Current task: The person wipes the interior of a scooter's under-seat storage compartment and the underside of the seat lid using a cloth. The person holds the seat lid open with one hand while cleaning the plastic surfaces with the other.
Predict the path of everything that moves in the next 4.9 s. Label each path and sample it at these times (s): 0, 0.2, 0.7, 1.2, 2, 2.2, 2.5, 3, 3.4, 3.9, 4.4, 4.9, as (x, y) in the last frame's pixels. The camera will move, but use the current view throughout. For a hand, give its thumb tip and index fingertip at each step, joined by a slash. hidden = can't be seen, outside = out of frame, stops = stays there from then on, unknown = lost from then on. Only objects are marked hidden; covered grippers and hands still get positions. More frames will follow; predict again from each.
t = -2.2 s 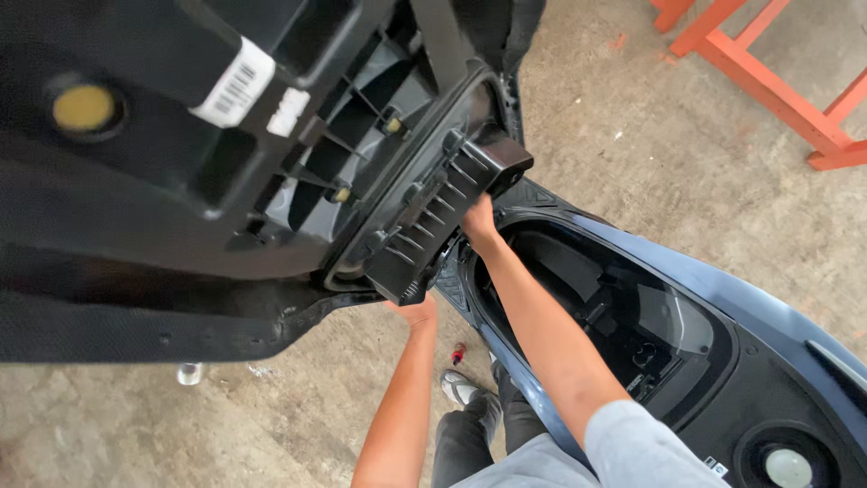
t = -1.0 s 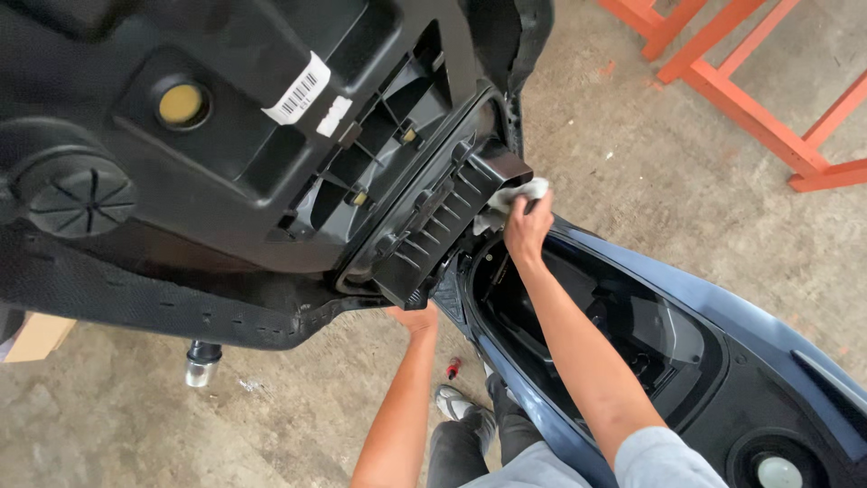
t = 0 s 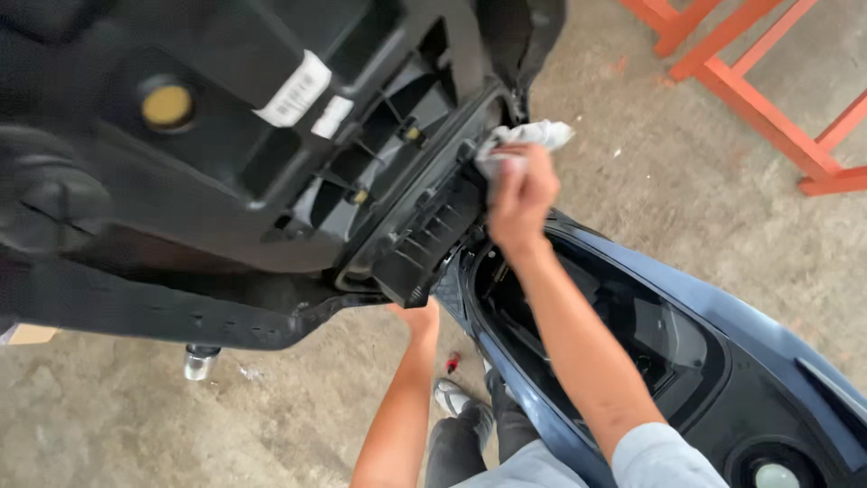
black scooter seat lid: (251, 142) (255, 147) (304, 97) (349, 91) (410, 82) (402, 88) (404, 72) (435, 93) (444, 88) (417, 71) (412, 79) (404, 77)
light grey cleaning cloth: (519, 144) (517, 169) (457, 222) (442, 198) (514, 140) (463, 188) (459, 194) (439, 228) (451, 218) (467, 172) (514, 136) (501, 167)
left hand: (420, 280)/(397, 273) (417, 281)/(389, 277) (410, 287)/(398, 279) (359, 272)/(358, 255) (367, 268)/(363, 258) (363, 268)/(359, 256) (366, 266)/(355, 250) (377, 283)/(351, 250) (383, 278)/(366, 250) (370, 266)/(362, 243) (366, 272)/(357, 247) (366, 268)/(364, 256)
right hand: (515, 165)/(505, 161) (474, 198)/(478, 186) (424, 272)/(434, 246) (400, 250)/(402, 212) (504, 166)/(522, 124) (434, 223)/(436, 188) (438, 219)/(448, 178) (418, 252)/(421, 217) (429, 249)/(445, 212) (459, 192)/(468, 157) (529, 134)/(527, 128) (527, 158)/(520, 160)

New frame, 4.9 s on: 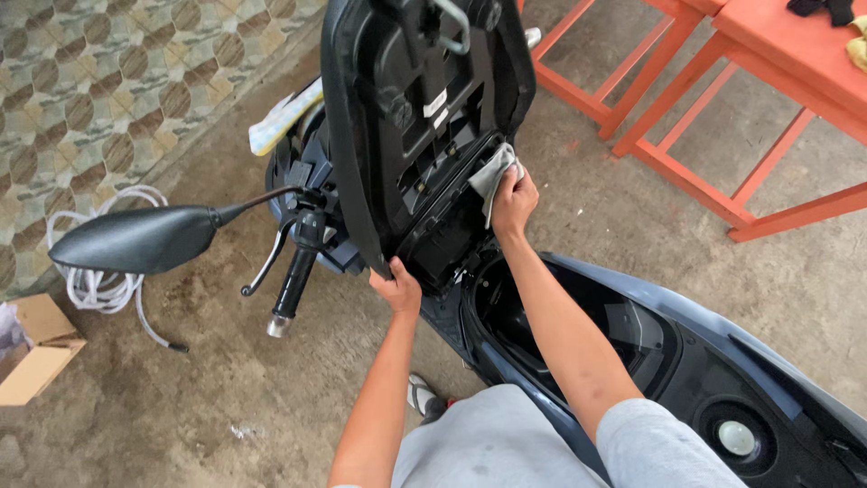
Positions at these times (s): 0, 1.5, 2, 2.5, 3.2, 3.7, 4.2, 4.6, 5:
light grey cleaning cloth: (494, 174) (405, 251) (397, 247) (408, 263) (409, 267) (421, 261) (419, 268) (446, 260) (432, 262)
left hand: (393, 256)/(387, 253) (396, 279)/(391, 244) (388, 278)/(393, 241) (382, 276)/(374, 231) (383, 282)/(377, 248) (384, 278)/(385, 246) (386, 279)/(381, 245) (384, 279)/(375, 246) (385, 279)/(384, 250)
right hand: (513, 165)/(507, 169) (403, 267)/(399, 241) (403, 253)/(393, 246) (411, 267)/(407, 259) (414, 269)/(415, 260) (431, 254)/(430, 243) (428, 263)/(428, 252) (453, 254)/(453, 242) (441, 248)/(437, 237)

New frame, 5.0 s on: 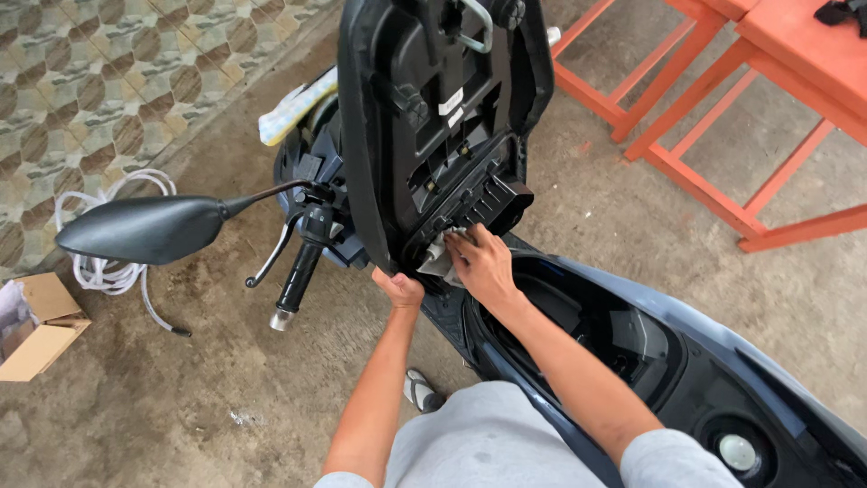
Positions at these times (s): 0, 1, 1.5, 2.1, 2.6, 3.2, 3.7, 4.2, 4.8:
light grey cleaning cloth: (443, 258) (461, 278) (447, 250) (456, 242) (457, 253) (431, 291) (435, 267) (517, 180) (522, 197)
left hand: (395, 274)/(393, 243) (393, 272)/(396, 249) (394, 273)/(392, 242) (393, 272)/(389, 241) (395, 276)/(392, 243) (395, 275)/(389, 243) (399, 274)/(399, 252) (398, 278)/(387, 255) (395, 277)/(393, 262)
right hand: (452, 244)/(449, 233) (463, 259)/(460, 247) (457, 242)/(453, 227) (466, 233)/(463, 216) (464, 247)/(465, 233) (432, 264)/(427, 255) (445, 260)/(445, 253) (506, 186)/(516, 175) (531, 187)/(537, 179)

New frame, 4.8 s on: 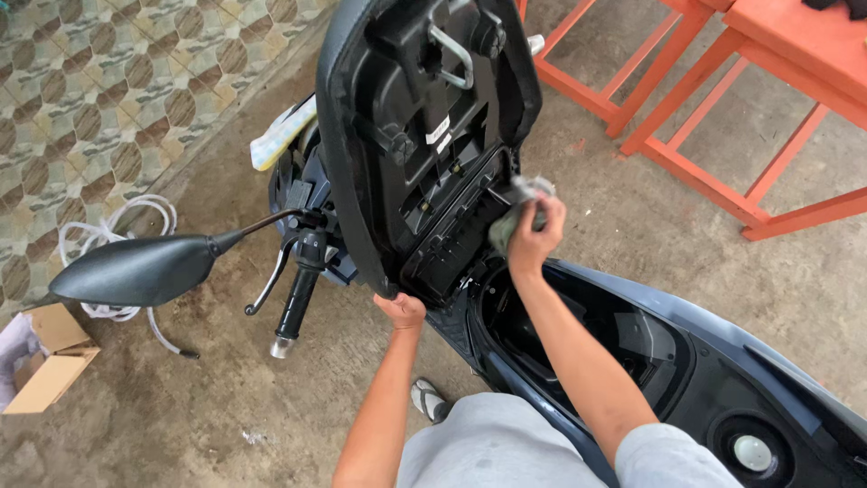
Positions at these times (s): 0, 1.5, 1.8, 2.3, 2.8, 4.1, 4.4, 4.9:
black scooter seat lid: (424, 140) (438, 155) (441, 155) (438, 147) stops
light grey cleaning cloth: (520, 210) (445, 240) (426, 254) (402, 210) (406, 217) (425, 216) (426, 216) (431, 224)
left hand: (398, 293)/(395, 277) (393, 290)/(364, 231) stops
right hand: (528, 200)/(534, 192) (451, 233)/(458, 222) (424, 253)/(431, 244) (385, 243)/(403, 211) (394, 241)/(406, 216) (441, 230)/(436, 203) (406, 235)/(421, 202) (428, 220)/(426, 201)

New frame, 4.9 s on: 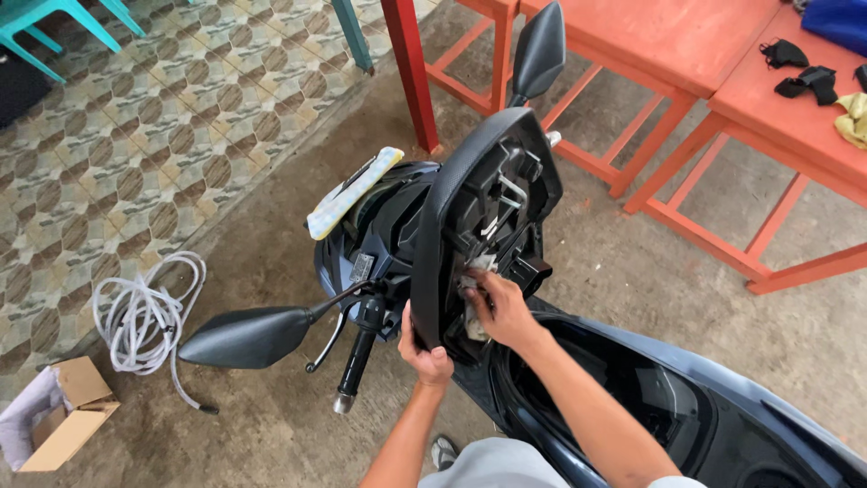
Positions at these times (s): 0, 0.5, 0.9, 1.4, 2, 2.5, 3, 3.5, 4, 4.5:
light grey cleaning cloth: (475, 291) (476, 310) (474, 289) (489, 311) (482, 275) (476, 308) (478, 276) (500, 305) (479, 290) (484, 291)
left hand: (441, 349)/(409, 299) (443, 346)/(409, 297) (440, 346)/(409, 298) (445, 350)/(409, 302) (442, 350)/(408, 301) (439, 349)/(407, 301) (438, 347)/(406, 300) (441, 349)/(406, 301) (439, 354)/(402, 302) (449, 319)/(411, 286)
right hand: (473, 288)/(470, 271) (488, 275)/(477, 268) (471, 283)/(470, 271) (491, 270)/(481, 264) (474, 298)/(482, 277) (479, 281)/(474, 274) (472, 297)/(468, 271) (497, 283)/(485, 266) (477, 293)/(472, 273) (481, 293)/(477, 275)

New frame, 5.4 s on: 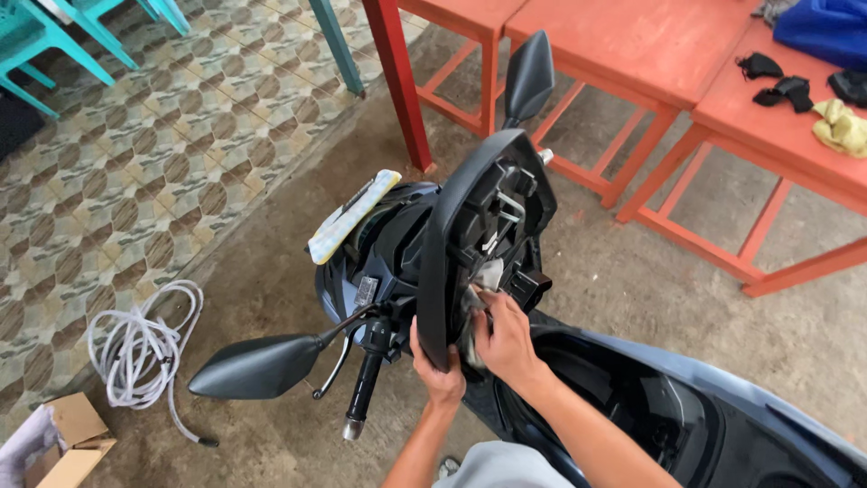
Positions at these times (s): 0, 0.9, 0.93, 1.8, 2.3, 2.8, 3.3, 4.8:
light grey cleaning cloth: (478, 298) (481, 329) (479, 327) (509, 319) (478, 337) (489, 332) (484, 339) (493, 308)
right hand: (477, 308)/(476, 289) (492, 311)/(490, 299) (485, 321)/(484, 306) (502, 288)/(482, 283) (479, 306)/(482, 291) (494, 297)/(489, 286) (485, 295)/(482, 286) (488, 296)/(486, 272)

